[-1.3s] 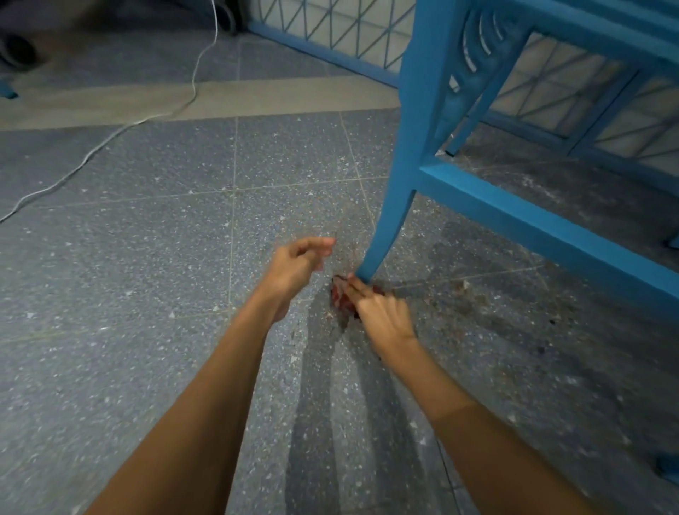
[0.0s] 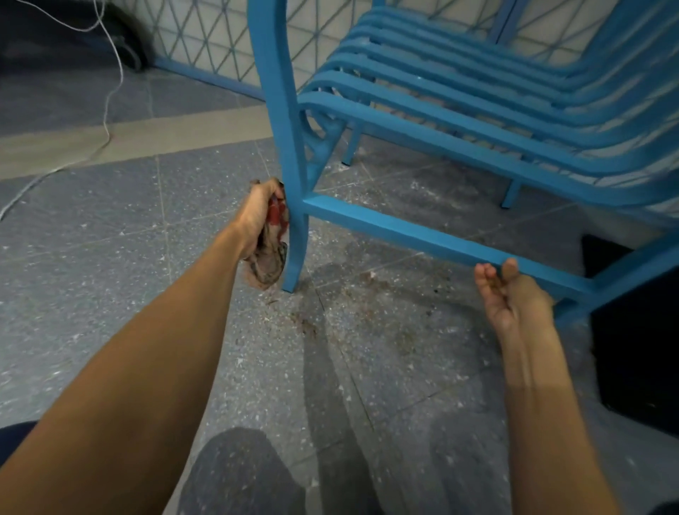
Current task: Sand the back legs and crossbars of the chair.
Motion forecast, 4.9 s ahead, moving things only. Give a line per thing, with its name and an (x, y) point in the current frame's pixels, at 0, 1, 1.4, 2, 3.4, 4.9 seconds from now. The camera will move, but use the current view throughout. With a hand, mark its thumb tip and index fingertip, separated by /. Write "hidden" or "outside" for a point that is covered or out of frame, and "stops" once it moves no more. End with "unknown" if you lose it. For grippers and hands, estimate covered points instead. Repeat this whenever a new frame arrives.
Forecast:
blue slatted metal chair: (499, 101) (461, 92) (442, 98) (481, 103) (502, 92) (517, 86)
crumpled brown sandpaper with red flower print: (268, 242) (362, 300) (361, 287) (521, 285) (533, 301) (573, 238)
left hand: (279, 195)/(283, 208) (389, 277)/(386, 289) (396, 273)/(396, 273) (552, 280)/(521, 288) (537, 283)/(557, 263) (436, 207)/(439, 186)
right hand: (513, 271)/(510, 274) (528, 236)/(533, 232) (452, 258)/(443, 252) (555, 282)/(542, 258) (517, 307)/(523, 300) (578, 246)/(621, 245)

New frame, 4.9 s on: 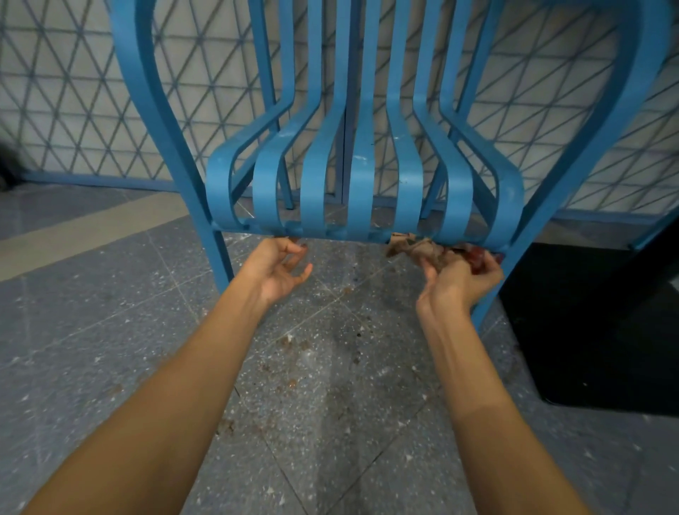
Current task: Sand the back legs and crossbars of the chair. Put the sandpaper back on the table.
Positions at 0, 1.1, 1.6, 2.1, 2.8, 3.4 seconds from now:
blue slatted metal chair: (363, 133) (351, 123) stops
crumpled brown sandpaper with red flower print: (435, 253) (340, 297) (326, 236) hidden hidden hidden
left hand: (303, 257)/(298, 237) (357, 295)/(341, 289) (351, 202)/(337, 201) unknown
right hand: (440, 260)/(474, 248) (358, 281)/(355, 262) (377, 276)/(369, 243) unknown

